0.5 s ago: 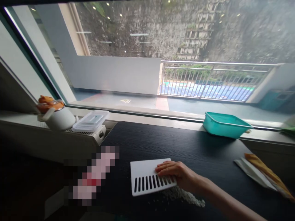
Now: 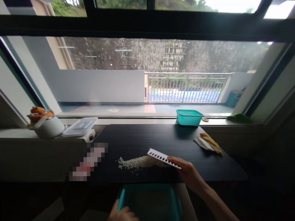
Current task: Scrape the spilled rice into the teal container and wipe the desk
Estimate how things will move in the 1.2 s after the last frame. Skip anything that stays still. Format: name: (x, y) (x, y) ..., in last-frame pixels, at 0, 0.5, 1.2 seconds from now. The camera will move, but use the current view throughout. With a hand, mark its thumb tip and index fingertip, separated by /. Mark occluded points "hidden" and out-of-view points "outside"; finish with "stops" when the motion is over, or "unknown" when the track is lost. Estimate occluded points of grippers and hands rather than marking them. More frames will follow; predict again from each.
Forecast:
white slotted plastic scraper: (164, 159) (157, 167) (153, 179)
right hand: (174, 164)/(167, 159) (169, 169)/(162, 168) (164, 181)/(156, 180)

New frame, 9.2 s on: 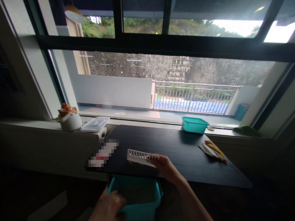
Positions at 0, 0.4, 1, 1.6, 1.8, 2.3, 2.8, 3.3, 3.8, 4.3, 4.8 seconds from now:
white slotted plastic scraper: (143, 158) (150, 158) (153, 159) (158, 163) (159, 169) (166, 168) (166, 162) (170, 163) (168, 170) (164, 171) (153, 168)
teal plastic container: (135, 196) (140, 196) (147, 198) (154, 200) (156, 202) (160, 204) (161, 203) (162, 202) (162, 204) (154, 202) (147, 201)
pile of white rice: (141, 163) (141, 162) (142, 162) (144, 162) (148, 159) (148, 160) (146, 160) (147, 159) stops
right hand: (150, 159)/(147, 161) (157, 159)/(153, 161) (160, 158)/(157, 161) (167, 164)/(162, 164) (170, 168)/(163, 168) (176, 170)/(171, 170) (176, 163)/(171, 163) (180, 166)/(175, 165) (179, 171)/(173, 169) (175, 173)/(168, 171) (162, 169)/(157, 170)

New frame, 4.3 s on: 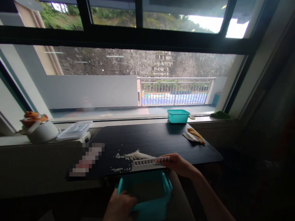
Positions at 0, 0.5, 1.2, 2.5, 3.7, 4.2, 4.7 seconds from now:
white slotted plastic scraper: (150, 163) (140, 163) (131, 165) (142, 158) (153, 156) (160, 152) (159, 156)
teal plastic container: (144, 193) (137, 194) (126, 196) (140, 194) (146, 192) (154, 191) (154, 191)
right hand: (160, 162)/(154, 162) (149, 161)/(144, 164) (141, 164)/(137, 166) (150, 156)/(147, 157) (161, 155)/(157, 156) (168, 152)/(164, 152) (167, 157)/(163, 157)

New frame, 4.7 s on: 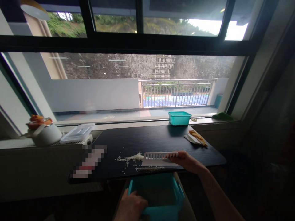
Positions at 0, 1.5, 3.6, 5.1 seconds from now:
white slotted plastic scraper: (161, 159) (145, 160) (144, 162) (150, 168)
teal plastic container: (156, 195) (146, 196) (142, 198) (148, 198)
left hand: outside/(143, 220) (136, 216)/(136, 217) (132, 215)/(132, 217) (137, 220)/outside
right hand: (169, 160)/(165, 160) (154, 159)/(150, 161) (152, 161)/(148, 162) (159, 165)/(154, 166)

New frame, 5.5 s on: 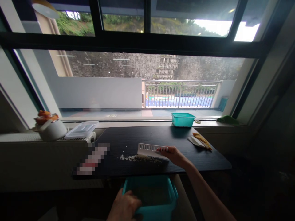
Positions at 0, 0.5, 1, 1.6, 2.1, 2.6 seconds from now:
white slotted plastic scraper: (153, 152) (150, 161) (155, 164) (156, 165) (174, 154) (165, 166)
teal plastic container: (150, 196) (146, 197) (144, 197) (144, 197) (149, 198) (149, 198)
pile of white rice: (140, 159) (136, 165) (134, 162) (135, 162) (139, 163) (138, 163)
left hand: (138, 219)/(136, 220) (135, 217)/(136, 217) (133, 218)/(133, 220) (132, 218)/(131, 220) (137, 219)/outside (138, 220)/outside
right hand: (160, 151)/(156, 152) (158, 161)/(154, 163) (164, 164)/(159, 165) (165, 165)/(160, 166) (179, 155)/(175, 155) (176, 167)/(171, 168)

